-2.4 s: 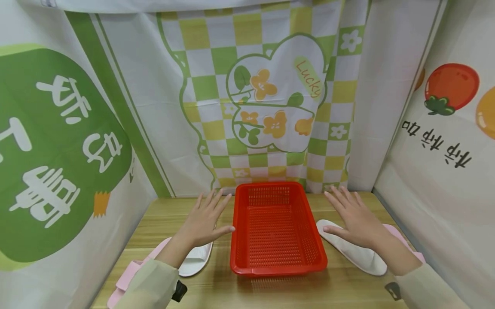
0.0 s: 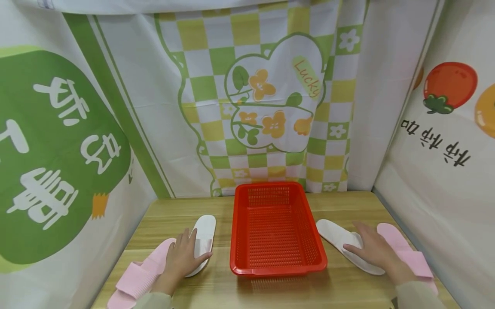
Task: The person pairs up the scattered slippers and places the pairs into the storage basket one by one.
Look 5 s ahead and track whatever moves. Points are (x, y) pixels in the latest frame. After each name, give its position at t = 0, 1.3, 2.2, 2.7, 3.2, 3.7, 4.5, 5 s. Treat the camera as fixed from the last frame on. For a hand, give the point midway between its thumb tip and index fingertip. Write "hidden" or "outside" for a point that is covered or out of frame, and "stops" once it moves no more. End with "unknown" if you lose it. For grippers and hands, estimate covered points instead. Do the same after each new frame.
white slipper: (349, 245) (347, 243) (347, 243) (347, 242) (346, 241) (346, 240) (346, 236) (345, 230)
right hand: (339, 231) (339, 242) (339, 242) (340, 243) (340, 242) (341, 241) (340, 237) (341, 232)

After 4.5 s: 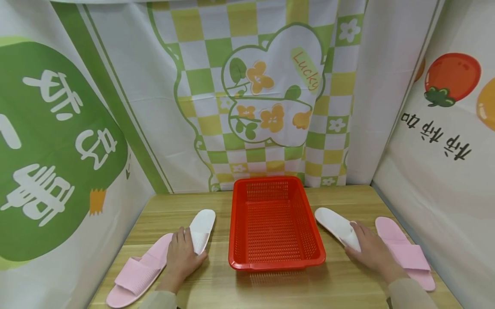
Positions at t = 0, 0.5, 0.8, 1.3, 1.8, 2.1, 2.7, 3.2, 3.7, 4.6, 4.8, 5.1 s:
white slipper: (199, 238) (199, 235) (204, 239) (205, 238) (205, 239) (203, 236) (201, 231) (198, 226) (200, 219) (221, 211) (226, 212) (234, 212)
white slipper: (344, 231) (344, 225) (346, 223) (345, 223) (345, 222) (346, 219) (345, 215) (345, 209) (341, 202) (327, 196) (323, 196) (317, 198)
left hand: (191, 237) (190, 235) (192, 238) (195, 241) (194, 240) (193, 238) (190, 233) (186, 229) (187, 221) (206, 215) (210, 215) (217, 216)
right hand: (339, 232) (339, 227) (340, 225) (340, 225) (341, 224) (341, 223) (343, 219) (342, 213) (340, 207) (329, 203) (326, 204) (320, 205)

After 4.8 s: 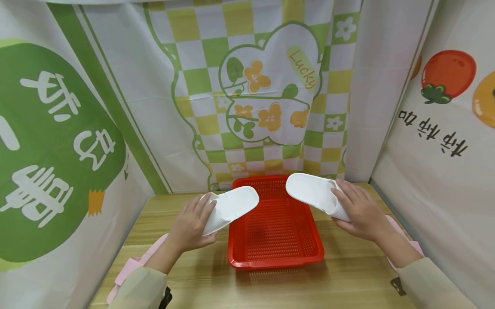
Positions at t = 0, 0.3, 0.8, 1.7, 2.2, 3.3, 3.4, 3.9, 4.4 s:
white slipper: (225, 211) (232, 211) (243, 215) (250, 224) (248, 228) (256, 227) (256, 227) (261, 229) (262, 232)
white slipper: (321, 194) (315, 196) (305, 200) (294, 211) (289, 214) (286, 222) (286, 222) (284, 226) (283, 229)
left hand: (209, 215) (216, 215) (226, 219) (240, 223) (242, 225) (251, 229) (251, 229) (255, 231) (258, 233)
right hand: (324, 202) (318, 203) (308, 207) (299, 216) (295, 219) (283, 227) (282, 227) (279, 230) (276, 232)

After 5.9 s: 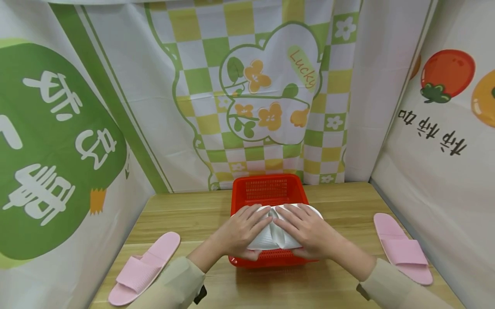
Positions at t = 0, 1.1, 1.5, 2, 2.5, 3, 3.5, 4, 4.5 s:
white slipper: (264, 233) (264, 236) (265, 236) (264, 235) (262, 235) (262, 234) (262, 227) (262, 220) (263, 208)
white slipper: (285, 232) (287, 237) (287, 237) (286, 237) (285, 236) (285, 236) (286, 234) (288, 228) (287, 220)
right hand: (274, 232) (277, 238) (277, 237) (276, 238) (274, 237) (273, 237) (275, 235) (279, 228) (279, 220)

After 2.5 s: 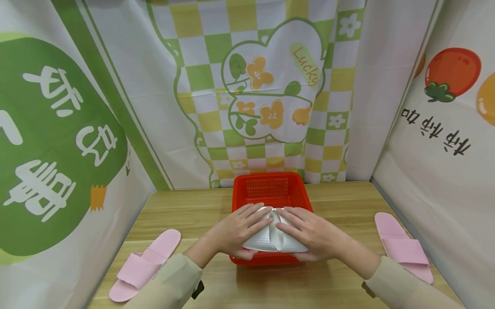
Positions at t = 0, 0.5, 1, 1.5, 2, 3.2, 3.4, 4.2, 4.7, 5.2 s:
white slipper: (264, 233) (263, 233) (263, 226) (263, 218) (265, 206) (267, 193) (268, 191) (269, 188) stops
white slipper: (287, 235) (287, 234) (288, 233) (290, 227) (289, 219) (285, 211) (284, 209) (279, 205) stops
right hand: (275, 236) (275, 236) (277, 234) (280, 227) (280, 219) (276, 209) (275, 207) (270, 202) stops

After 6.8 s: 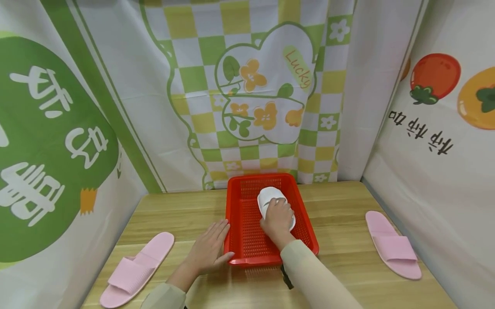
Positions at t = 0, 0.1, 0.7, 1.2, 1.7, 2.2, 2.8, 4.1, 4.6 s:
white slipper: (275, 210) (275, 211) (280, 218) (281, 219) (281, 220) (279, 227) stops
right hand: (263, 209) (263, 210) (265, 213) (266, 217) (266, 218) (265, 220) (264, 218) (263, 207) (268, 209)

